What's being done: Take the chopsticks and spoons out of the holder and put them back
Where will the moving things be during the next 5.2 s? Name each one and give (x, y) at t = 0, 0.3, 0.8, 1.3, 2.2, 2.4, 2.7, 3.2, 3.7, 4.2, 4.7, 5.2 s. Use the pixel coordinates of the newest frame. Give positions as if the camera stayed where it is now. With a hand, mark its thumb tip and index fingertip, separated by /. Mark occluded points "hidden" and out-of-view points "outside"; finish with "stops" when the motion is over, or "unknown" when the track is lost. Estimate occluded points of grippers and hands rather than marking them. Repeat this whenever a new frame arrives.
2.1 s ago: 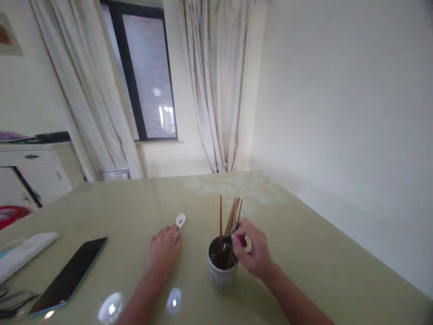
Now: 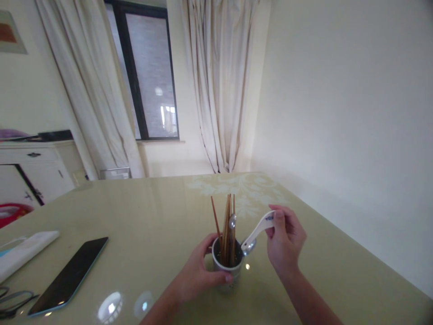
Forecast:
gray utensil holder: (227, 266) (227, 268) (226, 259) (221, 256) (220, 254) (219, 254) (219, 254) (219, 254) (219, 253) (245, 221) (269, 214) (269, 215)
white ceramic spoon: (260, 227) (230, 254) (227, 250) stops
left hand: (232, 281)/(226, 235) (234, 279)/(225, 237) (232, 270)/(222, 233) (227, 262)/(217, 229) (225, 258)/(211, 220) (224, 259)/(211, 220) (225, 260)/(211, 221) (225, 260)/(211, 219) (222, 253)/(214, 221) (210, 244)/(204, 219) (209, 243)/(208, 225) (215, 258)/(220, 253)
right hand: (276, 210)/(269, 209) (232, 244)/(228, 236) (241, 229)/(236, 224) (246, 216)/(239, 215) (242, 222)/(236, 217) (240, 223)/(235, 217) (239, 223)/(234, 216) (233, 225)/(230, 214) (222, 255)/(220, 215) (243, 213)/(249, 204) (264, 202)/(276, 201) (208, 261)/(203, 237)

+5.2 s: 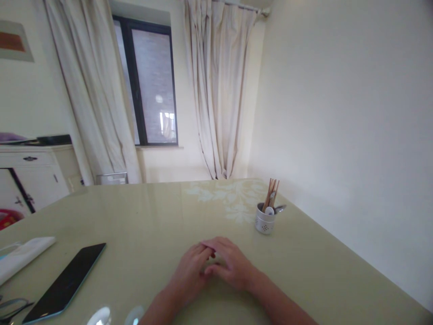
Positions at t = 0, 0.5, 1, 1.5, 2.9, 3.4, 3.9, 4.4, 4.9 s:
gray utensil holder: (265, 220) (265, 220) (265, 220) (265, 220) (208, 275) (213, 279) stops
white ceramic spoon: (269, 213) (269, 213) (269, 213) (269, 213) (269, 213) (269, 213) (269, 213) (269, 213) (217, 268)
small metal spoon: (272, 199) (272, 199) (272, 199) (272, 199) (272, 199) (212, 237) (216, 238) (225, 242) (229, 241)
large metal spoon: (279, 209) (279, 209) (279, 209) (279, 209) (279, 209) (226, 246) (227, 244) (231, 247) (229, 249)
bunch of wooden chopsticks: (269, 196) (269, 196) (269, 196) (269, 196) (196, 238) (198, 241) (198, 244) (202, 245) (199, 242)
left hand: (212, 264)/(218, 258) (213, 262)/(217, 269) (211, 256)/(218, 259) (206, 252)/(214, 250) (207, 236)/(209, 233) (213, 240)/(213, 235) (216, 244)/(214, 245) (220, 247)/(220, 249) (211, 237)/(216, 242)
right hand: (207, 266)/(202, 242) (208, 260)/(199, 250) (211, 252)/(206, 245) (280, 206)/(284, 207) (216, 275)/(206, 237) (217, 250)/(213, 229) (216, 252)/(209, 229) (217, 247)/(218, 243) (217, 256)/(222, 247)

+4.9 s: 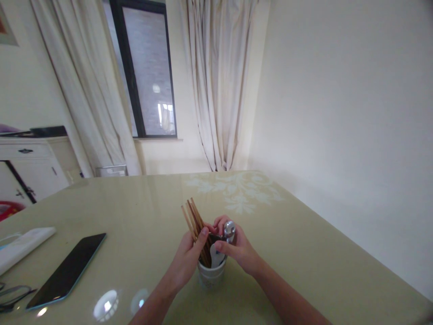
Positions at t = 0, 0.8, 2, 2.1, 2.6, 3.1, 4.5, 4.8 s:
small metal spoon: (229, 230) (230, 233) (230, 233) (229, 233) (230, 233) (228, 228) (239, 217) (223, 218)
large metal spoon: (229, 238) (228, 240) (228, 240) (228, 241) (228, 240) (226, 240) (235, 246) (235, 246)
bunch of wooden chopsticks: (198, 232) (197, 233) (170, 241) (170, 243) (172, 246) (174, 244) (172, 238) (172, 238)
left hand: (210, 227)/(215, 232) (211, 228)/(216, 229) (177, 220)/(174, 224) (178, 223)/(174, 225) (178, 222)/(176, 212) (180, 228)/(182, 218) (212, 231)/(220, 230) (199, 222)/(206, 225)
right hand: (216, 245)/(221, 236) (213, 241)/(220, 240) (213, 237)/(220, 242) (213, 238)/(221, 243) (214, 238)/(221, 241) (219, 252)/(219, 239) (265, 201)/(262, 204) (251, 209)/(249, 214)

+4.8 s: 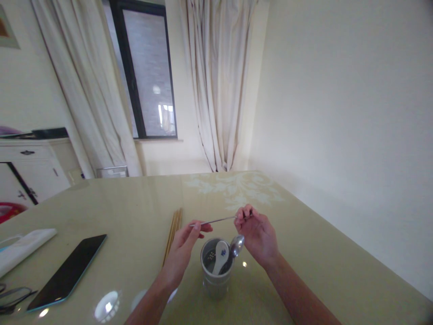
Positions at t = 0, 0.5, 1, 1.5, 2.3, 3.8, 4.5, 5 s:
small metal spoon: (223, 219) (221, 218) (215, 226) (162, 218) (167, 221) (186, 217) stops
large metal spoon: (235, 248) (235, 248) (235, 248) (235, 248) (235, 248) (235, 242) (218, 220) (176, 212)
bunch of wooden chopsticks: (173, 237) (173, 237) (173, 237) (173, 237) (173, 237) (183, 233) (177, 246) (177, 246)
left hand: (199, 223)/(207, 226) (205, 227)/(206, 229) (204, 231)/(208, 230) (155, 225)/(158, 229) (158, 228)/(162, 230) (186, 234)/(186, 227) (207, 230)/(212, 223) (167, 220)/(171, 218)
right hand: (252, 210)/(250, 215) (240, 209)/(233, 204) (227, 217)/(219, 215) (237, 208)/(227, 214) (241, 207)/(229, 215) (253, 230)/(242, 223) (250, 209)/(247, 211) (226, 225)/(222, 223)

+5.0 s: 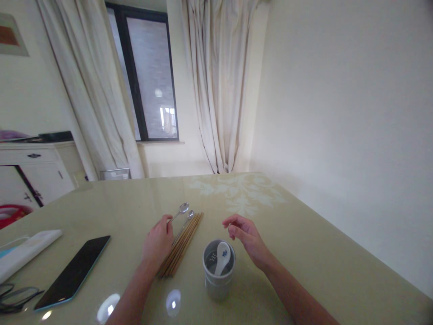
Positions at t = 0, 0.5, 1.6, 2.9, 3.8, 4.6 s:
gray utensil holder: (219, 272) (219, 272) (219, 272) (212, 256) (196, 228) (219, 244)
white ceramic spoon: (222, 259) (222, 260) (223, 221) (179, 218) hidden (175, 221)
large metal spoon: (178, 214) (181, 219) hidden (188, 219) stops
bunch of wooden chopsticks: (181, 246) (181, 246) (181, 246) (181, 246) (181, 246) (190, 227)
left hand: (169, 221)/(173, 220) (175, 226)/(176, 229) (199, 226)/(202, 212) (188, 236)/(190, 226) (177, 218)/(180, 213) (184, 237)/(185, 241)
right hand: (227, 226)/(224, 224) (213, 250)/(219, 240) (233, 213)/(234, 216) (218, 278)/(214, 235) (211, 224)/(215, 215) (231, 209)/(216, 220)

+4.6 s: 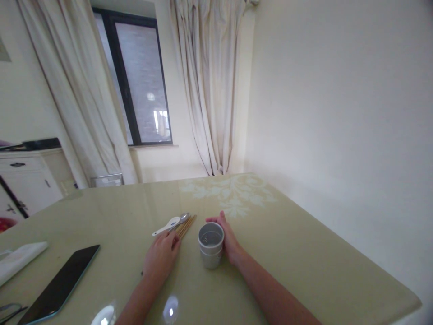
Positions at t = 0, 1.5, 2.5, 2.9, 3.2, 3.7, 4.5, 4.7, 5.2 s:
gray utensil holder: (211, 246) (210, 258) stops
wooden chopstick: hidden hidden (246, 203) (217, 223) (208, 226) stops
wooden chopstick: hidden hidden hidden (191, 238) (198, 229) (245, 203) (211, 227) stops
wooden chopstick: hidden hidden hidden hidden hidden hidden (201, 235) (218, 218) (238, 205)
left hand: (176, 241)/(178, 245) (178, 241)/(180, 243) (174, 238)/(175, 237) (185, 242)/(186, 246) (191, 236)/(193, 238) (174, 237)/(176, 236) (195, 237)/(198, 240) (182, 232)/(186, 233) (173, 240)/(173, 243)
right hand: (221, 211)/(207, 222) (212, 217)/(206, 226) (251, 198)/(248, 201) (220, 209)/(216, 217) (207, 222)/(206, 232) (252, 196)/(247, 199) (207, 222)/(206, 229) (230, 204)/(228, 210) (246, 197)/(248, 191)

